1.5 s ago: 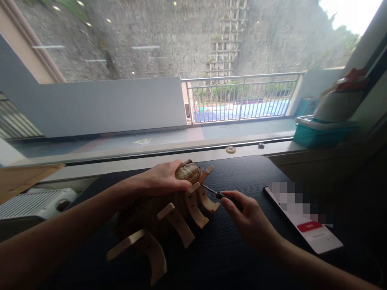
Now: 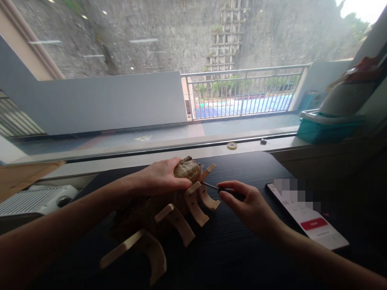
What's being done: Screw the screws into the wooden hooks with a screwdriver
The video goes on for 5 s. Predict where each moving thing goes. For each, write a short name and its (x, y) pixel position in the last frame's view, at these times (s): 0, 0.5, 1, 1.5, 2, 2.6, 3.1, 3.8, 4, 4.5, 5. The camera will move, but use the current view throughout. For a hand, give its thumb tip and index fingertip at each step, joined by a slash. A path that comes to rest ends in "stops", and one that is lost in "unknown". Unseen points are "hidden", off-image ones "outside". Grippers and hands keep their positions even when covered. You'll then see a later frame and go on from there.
wooden rack with four hooks: (164, 211) (163, 212) (161, 214) (162, 212) (162, 214) (162, 213) (162, 213) (156, 207) (153, 202) (153, 200) (156, 202)
black-handled screwdriver: (223, 190) (222, 194) (215, 192) (221, 196) (220, 194) (212, 190) (222, 197) (227, 195) (221, 197) (215, 195) (209, 194)
left hand: (191, 184)/(187, 174) (190, 185)/(187, 175) (192, 187)/(190, 175) (191, 186)/(189, 175) (190, 186)/(189, 176) (191, 186)/(189, 176) (190, 186)/(188, 175) (183, 176)/(183, 172) (180, 171)/(180, 170) stops
right hand: (221, 195)/(216, 187) (221, 196)/(213, 191) (232, 202)/(212, 192) (219, 202)/(210, 190) (217, 197)/(209, 194) (225, 203)/(212, 199) (223, 204)/(215, 187) (227, 202)/(220, 190) (226, 204)/(216, 194) (214, 202)/(209, 192) (208, 201)/(207, 196)

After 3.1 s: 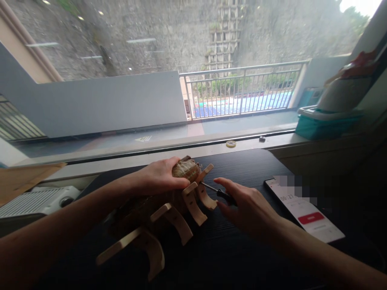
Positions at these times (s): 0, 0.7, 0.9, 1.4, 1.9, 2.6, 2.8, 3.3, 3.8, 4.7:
wooden rack with four hooks: (162, 209) (157, 203) (154, 199) (153, 198) (156, 200) (157, 200) (159, 200) stops
black-handled screwdriver: (220, 193) (226, 191) (219, 193) (213, 191) (208, 190) (216, 186) (215, 188) (208, 186) (213, 188) (209, 187)
left hand: (189, 182)/(186, 173) (182, 174)/(182, 170) (179, 169)/(179, 168) (177, 169)/(177, 169) (179, 171)/(179, 168) stops
right hand: (222, 200)/(214, 184) (226, 198)/(219, 186) (224, 199)/(214, 190) (212, 198)/(207, 189) (207, 197)/(207, 193) (223, 192)/(215, 186) (220, 192)/(212, 188) (221, 192)/(212, 193) (218, 194)/(210, 183) (228, 193)/(214, 194)

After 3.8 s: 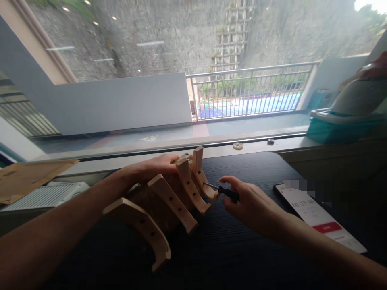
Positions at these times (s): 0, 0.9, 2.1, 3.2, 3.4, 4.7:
wooden rack with four hooks: (167, 199) (168, 202) hidden (166, 202) (168, 205) (172, 208)
black-handled screwdriver: (222, 190) (218, 190) (226, 192) (202, 218) (191, 218) (199, 233)
right hand: (227, 197)/(219, 185) (238, 197)/(224, 196) (229, 192)/(227, 200) (209, 226)/(204, 217) (196, 230)/(191, 217) (209, 239)/(202, 216)

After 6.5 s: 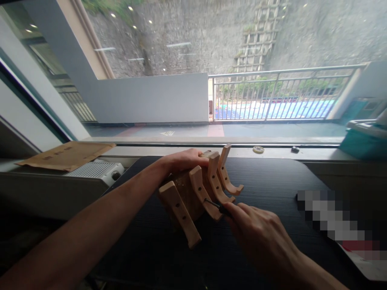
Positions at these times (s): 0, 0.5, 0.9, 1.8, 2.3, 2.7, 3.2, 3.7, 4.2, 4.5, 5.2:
black-handled screwdriver: (223, 209) (219, 203) (223, 175) (206, 172) (200, 174) (198, 170) (201, 171) (203, 170) (237, 148) (223, 181) (202, 161)
left hand: (215, 167)/(213, 167) (212, 164)/(209, 167) (206, 164)/(209, 168) (180, 187)/(183, 181) (180, 189)/(184, 181) (184, 190)/(186, 180) stops
right hand: (235, 217)/(222, 211) (239, 215)/(219, 205) (218, 167)/(228, 178) (201, 168)/(210, 174) (200, 168)/(210, 176) (198, 170)/(203, 174) (194, 163)/(210, 169) (195, 158)/(205, 166) (220, 156)/(218, 157) (212, 184)/(211, 185) (191, 152)/(200, 160)

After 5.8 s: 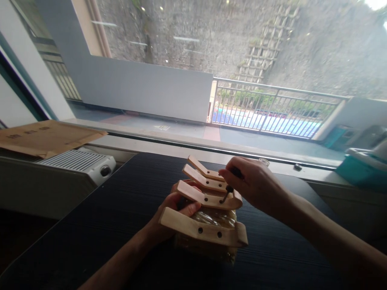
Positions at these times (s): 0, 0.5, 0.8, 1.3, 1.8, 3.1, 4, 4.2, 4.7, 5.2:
black-handled screwdriver: (230, 187) (228, 190) (228, 186) (222, 188) (227, 189) stops
left hand: (198, 204)/(201, 191) (198, 205)/(200, 190) (197, 204)/(200, 192) (190, 198)/(195, 186) (184, 239)/(186, 173) (194, 202)/(197, 192) (195, 205)/(198, 191) (195, 205)/(197, 192) (198, 206)/(199, 195) (197, 206)/(199, 195)
right hand: (221, 173)/(231, 181) (218, 175)/(230, 186) (222, 172)/(230, 180) (213, 172)/(227, 182) (221, 174)/(234, 185) (227, 181)/(235, 192) (227, 182)/(240, 188) (231, 180)/(236, 188) (224, 180)/(234, 187) (224, 176)/(241, 186)

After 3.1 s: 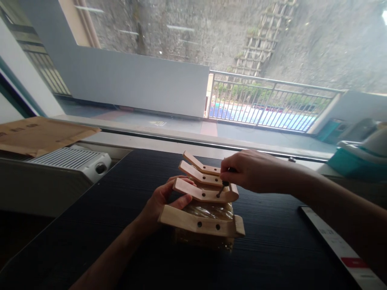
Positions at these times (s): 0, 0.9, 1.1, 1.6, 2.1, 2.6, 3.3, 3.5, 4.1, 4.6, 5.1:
right hand: (223, 176)/(231, 186) (223, 177)/(236, 183) (227, 175)/(231, 183) (220, 175)/(230, 182) (220, 171)/(236, 181) (220, 170)/(231, 178) (222, 171)/(235, 181) (225, 177)/(232, 179) (221, 173)/(233, 178) (219, 172)/(237, 181) (221, 174)/(235, 185)

